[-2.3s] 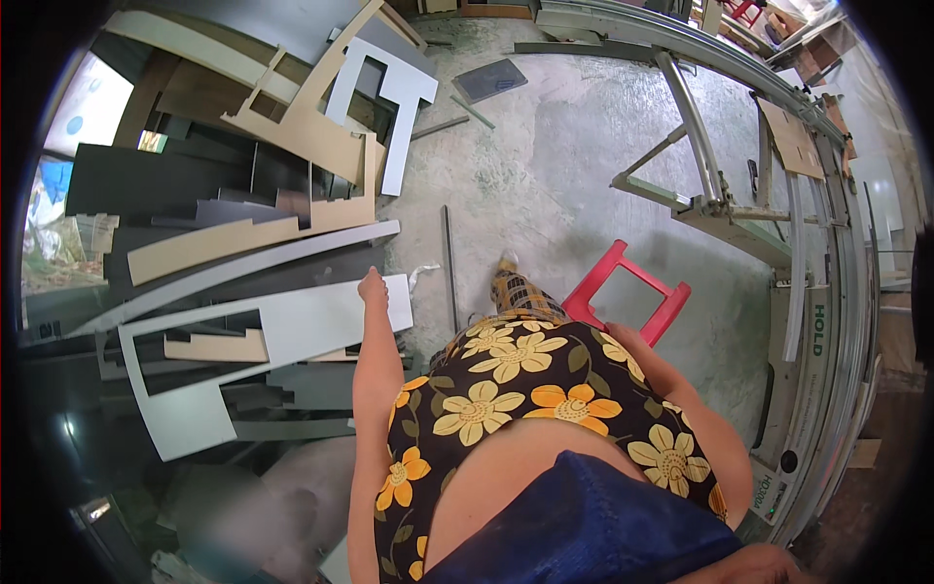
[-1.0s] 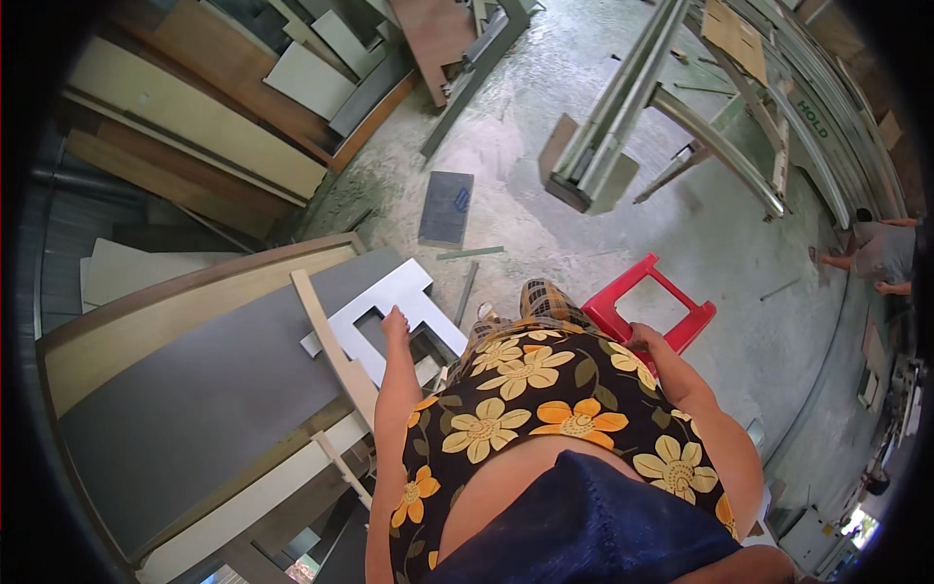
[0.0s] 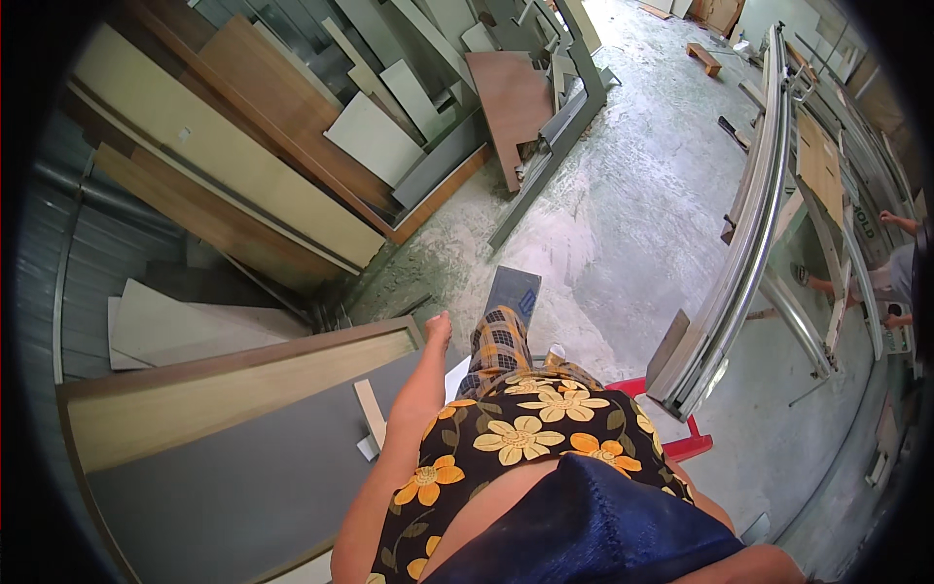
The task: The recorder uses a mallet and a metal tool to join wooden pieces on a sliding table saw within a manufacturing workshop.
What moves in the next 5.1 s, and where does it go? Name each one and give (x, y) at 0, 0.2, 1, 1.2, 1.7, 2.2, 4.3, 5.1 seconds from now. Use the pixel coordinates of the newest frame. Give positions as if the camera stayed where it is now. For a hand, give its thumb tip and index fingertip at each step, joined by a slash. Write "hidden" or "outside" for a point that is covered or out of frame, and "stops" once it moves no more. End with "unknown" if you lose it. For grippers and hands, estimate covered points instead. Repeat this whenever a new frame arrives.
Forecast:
red plastic stool: (664, 423) (659, 415) (607, 281) (619, 248) (650, 189) (659, 140) (709, 101) (717, 100)
left hand: (445, 307)/(447, 320) (444, 289)/(446, 300) (396, 251)/(401, 260) (388, 247)/(391, 255) (435, 185)/(439, 191) (475, 149)/(478, 155) (612, 55)/(610, 57) (646, 47)/(636, 49)
right hand: (633, 403)/(634, 393) (624, 379)/(627, 374) (580, 299)/(596, 301) (589, 275)/(608, 271) (627, 219)/(644, 216) (647, 171)/(663, 168) (697, 112)/(710, 122) (698, 106)/(714, 121)

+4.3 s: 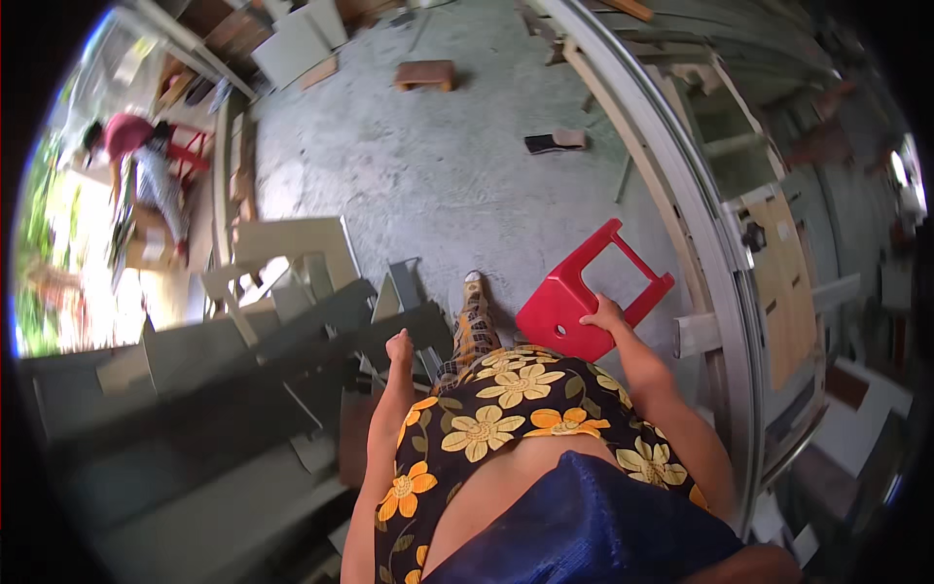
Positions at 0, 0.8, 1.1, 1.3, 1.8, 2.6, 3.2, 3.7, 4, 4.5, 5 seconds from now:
red plastic stool: (587, 298) (584, 267) (574, 262) (572, 253) (549, 226) (588, 211) stops
left hand: (401, 327)/(406, 337) (397, 237)/(392, 253) (397, 252)/(396, 255) (406, 252)/(397, 260) (404, 258)/(400, 270) (441, 233)/(432, 237) (469, 209)/(475, 211) (460, 183)/(468, 182) (468, 182)/(476, 180) (466, 193)/(472, 191) (460, 195)/(466, 196)
right hand: (581, 322)/(594, 298) (568, 297)/(594, 282) (558, 282)/(584, 271) (553, 272)/(576, 260) (532, 248)/(545, 234) (559, 266)/(559, 265) (575, 343)/(578, 345) (563, 326)/(569, 329) (561, 331)/(566, 333) stops

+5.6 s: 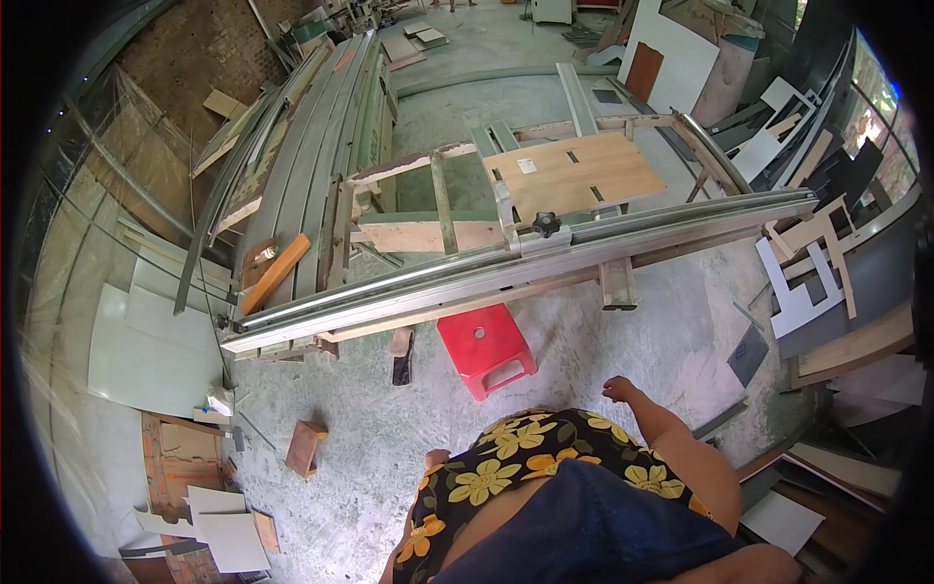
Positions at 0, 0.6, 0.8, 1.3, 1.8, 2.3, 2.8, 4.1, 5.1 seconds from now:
left hand: (452, 454)/(452, 449) (454, 449)/(450, 448) (457, 451)/(452, 449) (460, 451)/(457, 450) (456, 449)/(454, 448) (456, 448)/(453, 448) (459, 455)/(456, 448) (453, 463)/(450, 464) (456, 466)/(454, 468)

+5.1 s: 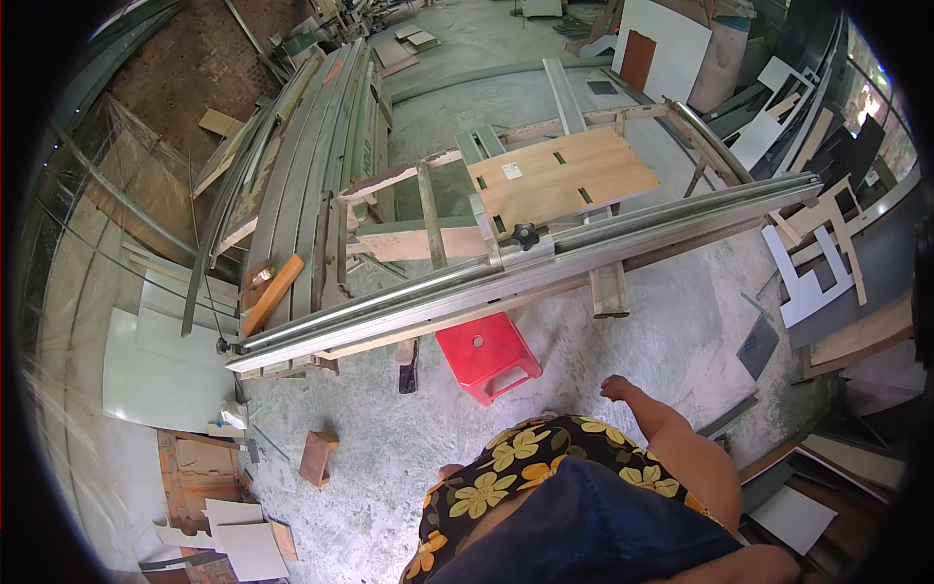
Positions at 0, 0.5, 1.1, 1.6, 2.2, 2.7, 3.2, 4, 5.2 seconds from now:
left hand: (461, 473)/(460, 475) (467, 475)/(462, 477) (467, 480)/(465, 483) (473, 483)/(470, 484) (483, 482)/(476, 486) (471, 489)/(470, 492) (470, 481)/(468, 482) (480, 488)/(479, 486) (500, 513)/(506, 513)
right hand: (599, 395)/(600, 390) (598, 395)/(600, 391) (599, 393)/(602, 391) (597, 393)/(601, 392) (596, 391)/(600, 389) (584, 391)/(586, 388) (581, 389)/(582, 387) (578, 384)/(581, 383) (482, 362)/(483, 353)

